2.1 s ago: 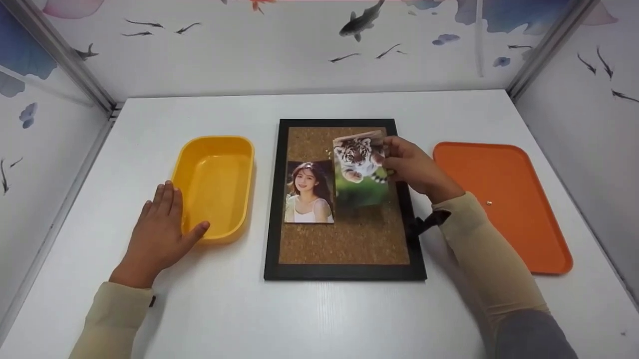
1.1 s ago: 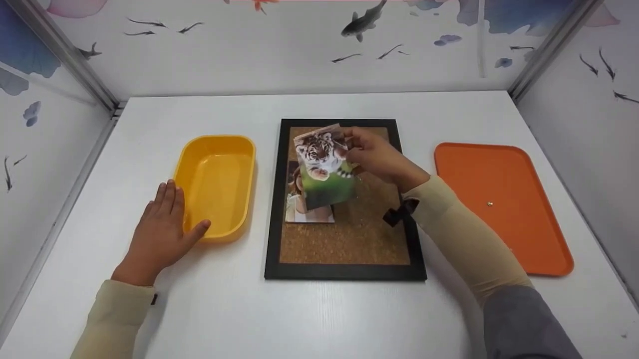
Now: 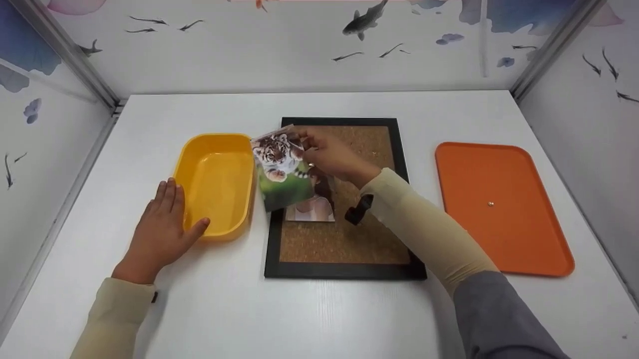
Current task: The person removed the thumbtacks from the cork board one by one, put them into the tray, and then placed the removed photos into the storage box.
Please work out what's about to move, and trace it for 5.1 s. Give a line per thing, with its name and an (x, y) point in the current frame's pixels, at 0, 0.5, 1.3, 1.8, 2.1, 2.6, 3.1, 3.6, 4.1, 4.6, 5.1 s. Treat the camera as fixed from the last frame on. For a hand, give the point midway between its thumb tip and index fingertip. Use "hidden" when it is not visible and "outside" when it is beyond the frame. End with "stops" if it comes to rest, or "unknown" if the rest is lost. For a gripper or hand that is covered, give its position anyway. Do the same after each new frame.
tiger cub photo: (283, 169) (262, 174) (233, 180) (217, 180) (216, 182) (211, 185) (216, 194) (207, 186) (203, 189) stops
right hand: (298, 149) (279, 154) (248, 158) (232, 161) (230, 163) (227, 168) (227, 174) (226, 168) (222, 174) stops

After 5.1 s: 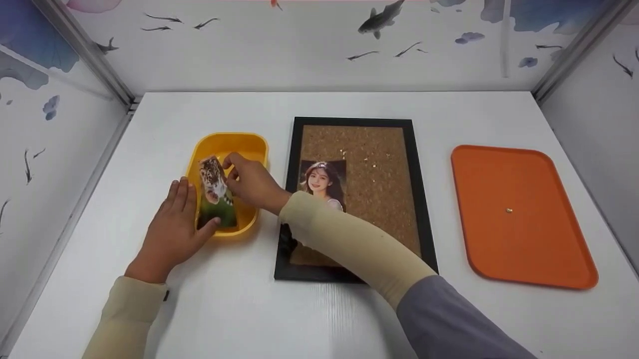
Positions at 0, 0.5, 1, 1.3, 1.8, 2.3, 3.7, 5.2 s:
tiger cub photo: (215, 192) (214, 196) (214, 200) (212, 199) (210, 200) (210, 200) (232, 199) (232, 199)
right hand: (232, 176) (230, 179) (227, 186) (224, 190) (222, 195) (222, 201) (260, 194) unknown

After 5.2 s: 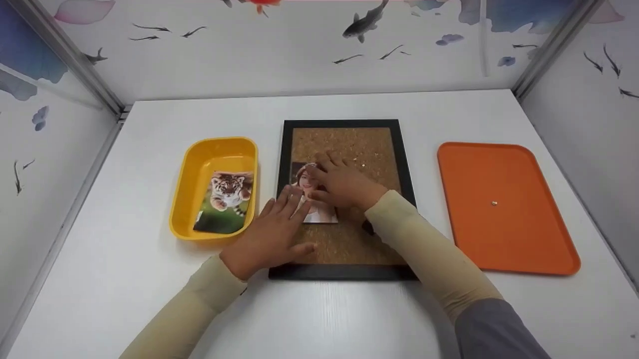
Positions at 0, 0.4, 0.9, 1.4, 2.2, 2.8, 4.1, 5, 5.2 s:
left hand: (318, 224) (328, 219) stops

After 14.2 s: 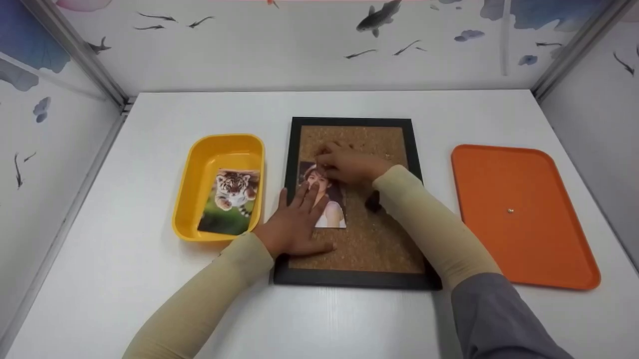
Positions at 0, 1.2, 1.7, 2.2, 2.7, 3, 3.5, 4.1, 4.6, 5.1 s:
small metal thumbtack: (319, 167) (320, 167) (323, 168) (344, 169) (375, 174) (392, 175) (430, 188) (468, 195) (489, 200) (502, 201)
right hand: (324, 173) (321, 170) (332, 176) (353, 178) (381, 182) (401, 187) (434, 194) (472, 203) (491, 204) (505, 206)

